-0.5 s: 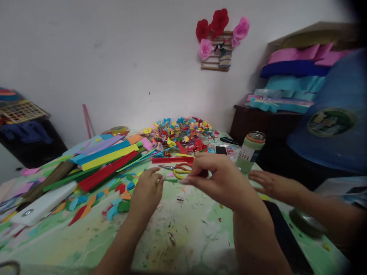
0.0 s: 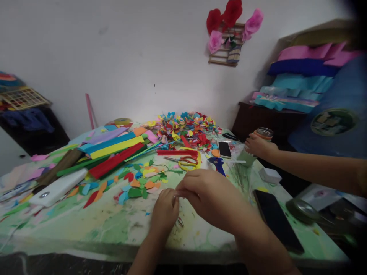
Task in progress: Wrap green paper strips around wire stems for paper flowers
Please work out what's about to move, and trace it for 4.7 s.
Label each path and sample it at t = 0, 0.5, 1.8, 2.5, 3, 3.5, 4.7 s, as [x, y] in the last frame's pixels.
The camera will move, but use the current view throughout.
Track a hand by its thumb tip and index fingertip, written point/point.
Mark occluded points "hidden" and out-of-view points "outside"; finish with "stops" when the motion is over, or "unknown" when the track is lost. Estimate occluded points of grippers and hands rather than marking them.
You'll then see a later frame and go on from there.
large black smartphone: [277, 220] [272, 218] [268, 208] [261, 222] [259, 191] [252, 191] [247, 188]
right hand: [182, 191]/[180, 200] [274, 205]/[278, 204] [260, 205]/[268, 205] [258, 230]/[252, 196] [271, 203]/[258, 179] [259, 189]/[239, 186] [257, 196]/[254, 191]

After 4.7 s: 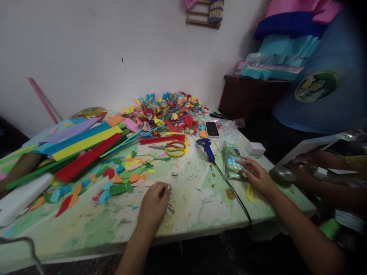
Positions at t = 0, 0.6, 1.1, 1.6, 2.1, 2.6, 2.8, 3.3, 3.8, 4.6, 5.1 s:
thin wire stem partly wrapped in green: [158, 157] [158, 157] [158, 157] [158, 157] [159, 157] [161, 157] [159, 155] [159, 151] stops
left hand: [169, 186]/[170, 190] [169, 186]/[171, 190] [169, 186]/[171, 190] [165, 183]/[167, 185] [150, 158]/[152, 157] [150, 159]/[151, 160] [148, 157]/[150, 158] [148, 153]/[149, 155] stops

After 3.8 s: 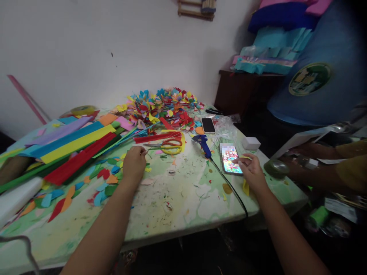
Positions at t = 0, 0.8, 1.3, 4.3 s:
right hand: [240, 163]/[244, 157] [244, 162]/[245, 157] [240, 163]/[246, 155] [234, 166]/[233, 160]

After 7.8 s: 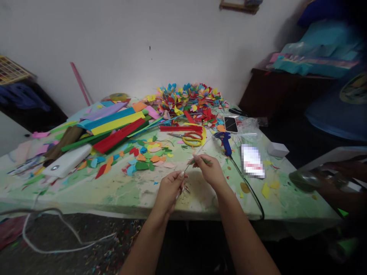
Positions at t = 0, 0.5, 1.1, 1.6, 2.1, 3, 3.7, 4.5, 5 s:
thin wire stem partly wrapped in green: [188, 167] [192, 161] [192, 161] [193, 162] [191, 172] [191, 167] [193, 167] [195, 169] [192, 167]
left hand: [188, 172]/[187, 177] [188, 171]/[187, 175] [189, 174]/[188, 175] [189, 176]/[187, 176] [197, 172]/[198, 177] [195, 172]/[193, 172] [196, 173]/[193, 174] [199, 175]/[197, 171] [195, 172]/[194, 170]
right hand: [194, 155]/[190, 164] [195, 156]/[192, 163] [195, 156]/[190, 159] [195, 157]/[190, 161] [193, 161]/[189, 168] [193, 160]/[192, 165] [196, 158]/[196, 165] [198, 160]/[200, 167] [194, 161]/[191, 166]

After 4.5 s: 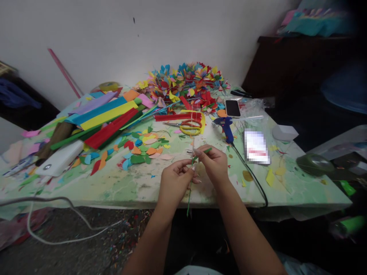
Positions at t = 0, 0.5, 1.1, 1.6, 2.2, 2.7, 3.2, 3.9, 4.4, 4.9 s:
thin wire stem partly wrapped in green: [192, 160] [189, 159] [194, 158] [192, 158] stops
left hand: [197, 167]/[194, 162] [192, 164]/[191, 162] [197, 164]/[196, 161] [193, 163]/[192, 159] [192, 163]/[191, 160] [190, 165]/[193, 159] stops
right hand: [195, 151]/[197, 158] [190, 152]/[188, 158] [192, 154]/[189, 158] [193, 149]/[188, 158] [197, 147]/[194, 158] [197, 148]/[195, 157] [187, 156]/[185, 156] [191, 155]/[187, 153] [190, 155]/[188, 158] [191, 153]/[190, 160]

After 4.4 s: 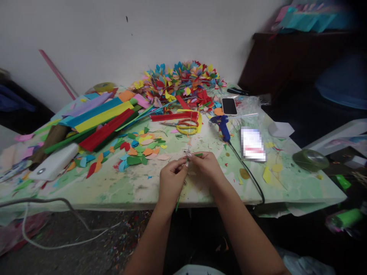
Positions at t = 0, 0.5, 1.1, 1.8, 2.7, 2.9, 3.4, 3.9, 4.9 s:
thin wire stem partly wrapped in green: [188, 154] [188, 155] [188, 154] [186, 160] [181, 159] [178, 157] [187, 153] [188, 154] [186, 160]
green paper strip: [197, 156] [197, 155] [197, 157] [196, 157] [187, 154] [186, 151] [194, 155] [197, 155] [192, 159]
left hand: [189, 164]/[189, 160] [186, 165]/[189, 158] [186, 166]/[189, 161] [189, 166]/[188, 161] [182, 162]/[182, 158] [179, 161]/[179, 156] [184, 165]/[186, 161] [187, 164]/[187, 158] [189, 166]/[189, 163]
right hand: [186, 155]/[184, 158] [186, 153]/[187, 159] [184, 156]/[186, 158] [186, 154]/[189, 159] [191, 146]/[189, 155] [185, 151]/[181, 159] [183, 156]/[182, 160] [184, 155]/[181, 155] [183, 160]/[179, 159]

